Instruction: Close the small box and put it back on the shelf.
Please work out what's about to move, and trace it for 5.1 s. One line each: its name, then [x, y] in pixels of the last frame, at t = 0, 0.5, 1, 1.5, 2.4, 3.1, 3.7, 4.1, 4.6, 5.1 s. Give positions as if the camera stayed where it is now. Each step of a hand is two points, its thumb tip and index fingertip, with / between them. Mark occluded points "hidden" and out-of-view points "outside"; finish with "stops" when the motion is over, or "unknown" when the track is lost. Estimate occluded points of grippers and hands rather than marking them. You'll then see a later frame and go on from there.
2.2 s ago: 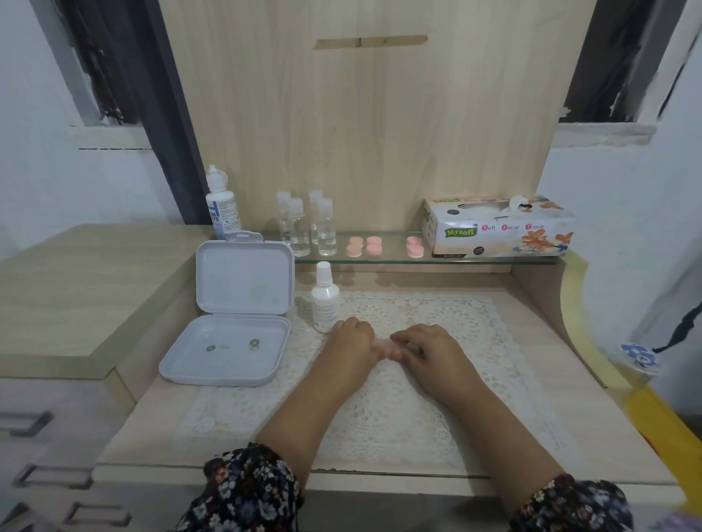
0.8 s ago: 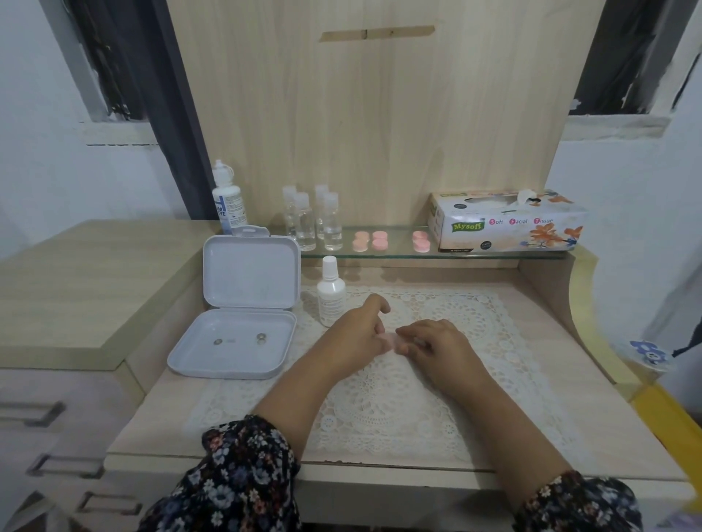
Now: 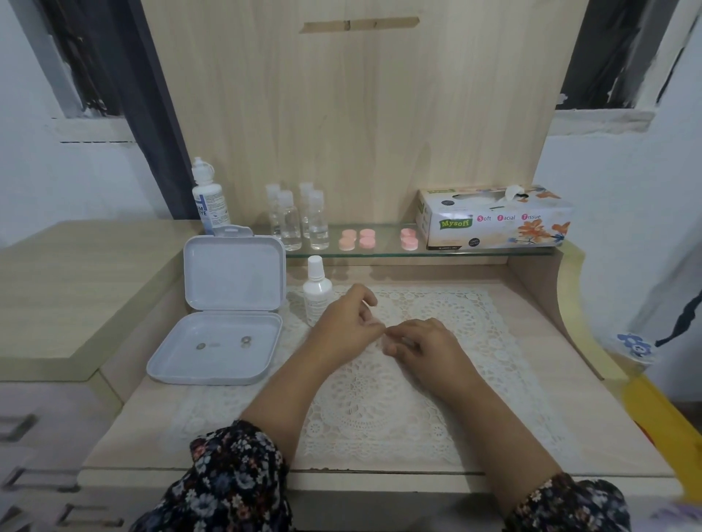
clear contact lens case base: [381, 343] [378, 343] [376, 342] [374, 343] [375, 345] [377, 343] [376, 344] [365, 328] [251, 309] [243, 316]
pink lens case cap: hidden hidden [388, 342] [388, 340] [390, 339] [390, 326] [400, 321] stops
left hand: [379, 323]/[377, 306] [379, 313]/[384, 301] [377, 345]/[370, 335] [378, 344]/[369, 340] [376, 343]/[370, 337] [377, 344]/[369, 338] [377, 343]/[367, 337] [359, 328]/[349, 320] [251, 308]/[242, 304] [194, 355]/[215, 343]
right hand: [386, 339]/[381, 325] [386, 339]/[382, 324] [384, 342]/[384, 322] [378, 345]/[389, 337] [384, 341]/[386, 319] [399, 323]/[391, 301] [403, 313]/[404, 305] [408, 304]/[399, 314] [333, 318]/[338, 338] [314, 329]/[319, 350]

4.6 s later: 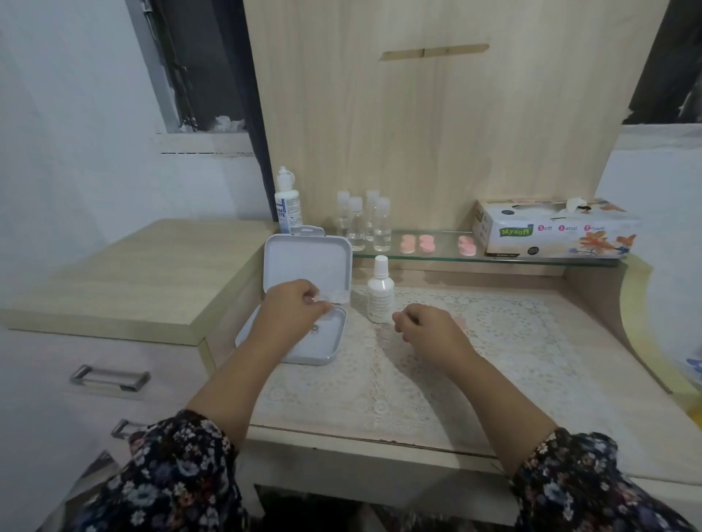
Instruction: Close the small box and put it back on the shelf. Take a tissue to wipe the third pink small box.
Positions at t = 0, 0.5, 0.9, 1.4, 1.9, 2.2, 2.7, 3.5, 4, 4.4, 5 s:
clear contact lens case base: [328, 297] [319, 304] [312, 309] [413, 341] [419, 336] [431, 349] stops
white tissue: [576, 204] [576, 204] [576, 204] [576, 204] [576, 204] [576, 204] [574, 197] [472, 242] [414, 346] [439, 347] [427, 333]
left hand: [325, 298]/[316, 294] [272, 336]/[291, 327] [303, 314]/[298, 309] [426, 344]/[415, 331] [431, 337]/[417, 319] [461, 259]/[453, 282] [501, 230]/[507, 228] [494, 225]/[470, 204] [413, 329]/[408, 311] [433, 345]/[431, 326] [412, 337]/[419, 324]
right hand: [397, 312]/[400, 331] [380, 320]/[383, 340] [405, 320]/[410, 340] [472, 327]/[471, 350] [472, 324]/[466, 343] [516, 253]/[509, 278] [562, 206]/[560, 220] [493, 232]/[498, 211] [433, 351]/[435, 332] [443, 346]/[433, 344] [434, 351]/[437, 341]

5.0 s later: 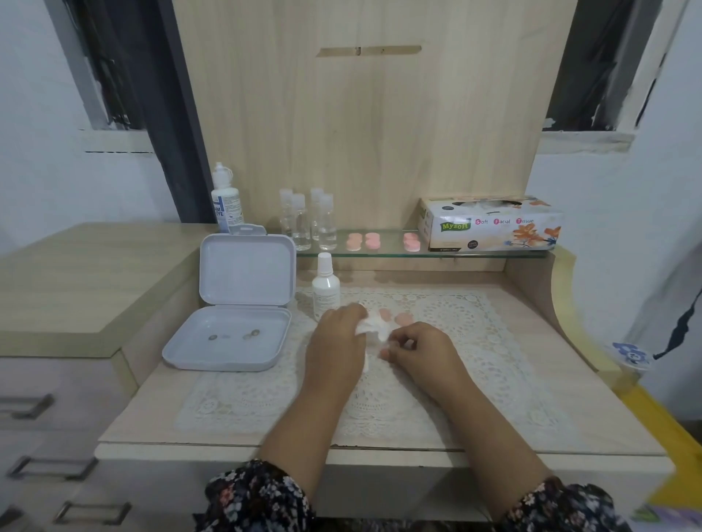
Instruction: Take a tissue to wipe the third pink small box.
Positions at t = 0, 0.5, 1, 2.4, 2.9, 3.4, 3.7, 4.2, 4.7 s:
white tissue: [372, 329] [364, 319] [347, 319] [376, 335] [376, 337] [378, 343] [380, 346] [346, 313] [403, 347]
left hand: [358, 335]/[365, 321] [374, 351]/[365, 359] [334, 302]/[337, 317] [362, 335]/[369, 327] [365, 327]/[371, 337] [369, 341]/[373, 321] [370, 355]/[372, 337] [339, 317]/[345, 303] [380, 367]/[395, 348]
right hand: [381, 348]/[384, 338] [384, 343]/[385, 335] [382, 347]/[387, 333] [382, 348]/[386, 335] [381, 348]/[385, 334] [381, 347]/[384, 336] [389, 343]/[385, 337] [380, 348]/[385, 334] [394, 344]/[396, 306]

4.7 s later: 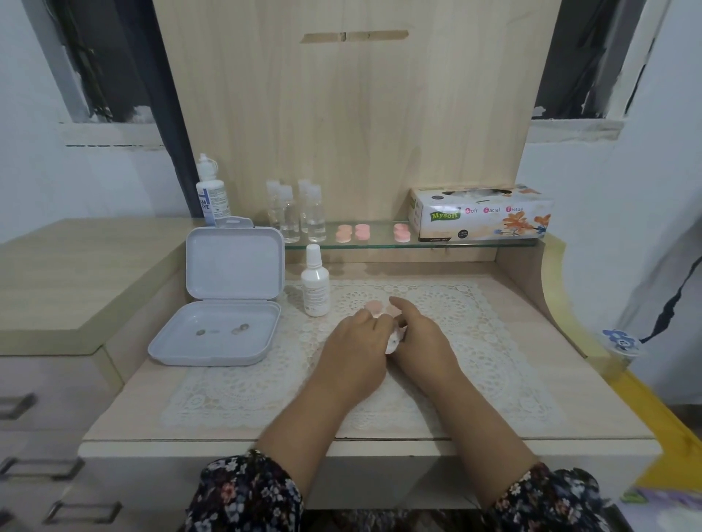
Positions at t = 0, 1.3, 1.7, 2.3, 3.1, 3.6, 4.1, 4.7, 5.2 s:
white tissue: [393, 338] [399, 335] [404, 319] [392, 334] [396, 330] [387, 313] [370, 312] [361, 302] [378, 312]
left hand: [371, 359]/[385, 339] [378, 364]/[384, 349] [389, 316]/[388, 301] [376, 328]/[388, 314] [378, 327]/[380, 314] [378, 313]/[384, 309] [370, 304]/[377, 306] [369, 307]/[372, 295] [372, 326]/[386, 311]

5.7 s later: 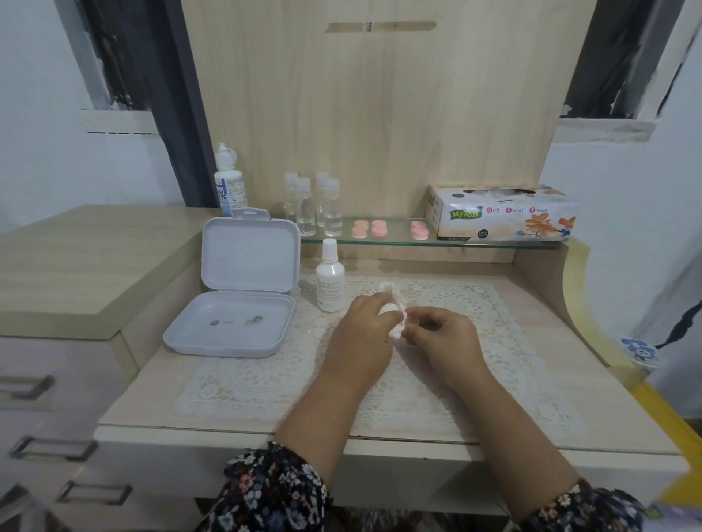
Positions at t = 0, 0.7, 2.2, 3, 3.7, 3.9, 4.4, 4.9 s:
clear contact lens case base: hidden [401, 323] [403, 310] [403, 304] [411, 323] [410, 324] [396, 329] [399, 319]
white tissue: [393, 314] [393, 309] [393, 326] [386, 327] [397, 316] [394, 335] [387, 318] [383, 315]
left hand: [383, 332]/[398, 323] [381, 320]/[398, 309] [389, 312]/[396, 306] [381, 309]/[391, 303] [398, 314]/[406, 306] [392, 320]/[403, 310] [378, 305]/[387, 305] [380, 312]/[393, 304]
right hand: [407, 329]/[403, 314] [397, 331]/[397, 309] [397, 318]/[406, 297] [396, 319]/[394, 303] [407, 300]/[397, 331] [406, 301]/[402, 331] [391, 315]/[381, 329] [392, 326]/[387, 296]

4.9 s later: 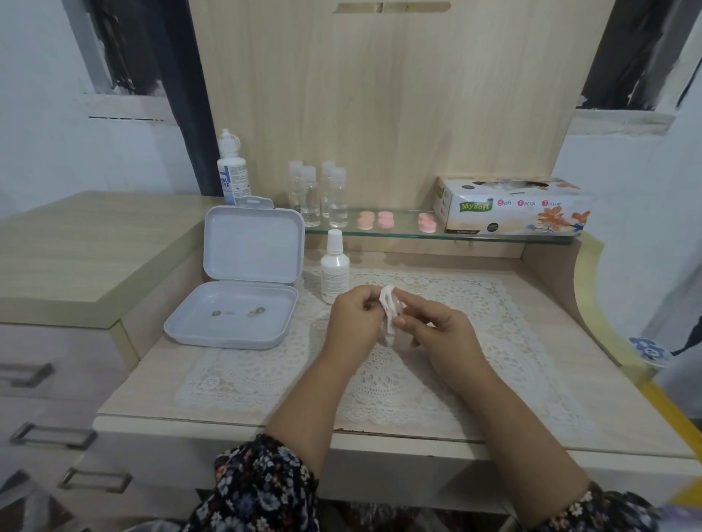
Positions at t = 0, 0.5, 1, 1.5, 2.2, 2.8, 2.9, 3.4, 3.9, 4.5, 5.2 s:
clear contact lens case base: [405, 313] [408, 303] [411, 293] [411, 295] [410, 297] [405, 309] [406, 309] [397, 298] [410, 303] [406, 300] [402, 295]
white tissue: [389, 308] [393, 314] [381, 291] [392, 315] [380, 297] [384, 308] [383, 308] [373, 299] [387, 302] [389, 301] [396, 304]
left hand: [386, 306]/[399, 298] [390, 306]/[399, 301] [380, 287]/[382, 282] [400, 309]/[387, 306] [377, 278]/[393, 283] [391, 291]/[397, 299] [387, 289]/[394, 299] [376, 281]/[382, 293] [389, 291]/[386, 293] [382, 283]/[395, 290] [398, 313]/[409, 298]
right hand: [398, 320]/[394, 289] [396, 323]/[395, 293] [408, 306]/[418, 286] [402, 327]/[396, 308] [403, 309]/[408, 289] [391, 325]/[397, 290] [393, 324]/[400, 295] [410, 303]/[412, 281] [406, 312]/[407, 289] [407, 314]/[406, 287] [408, 307]/[410, 287]

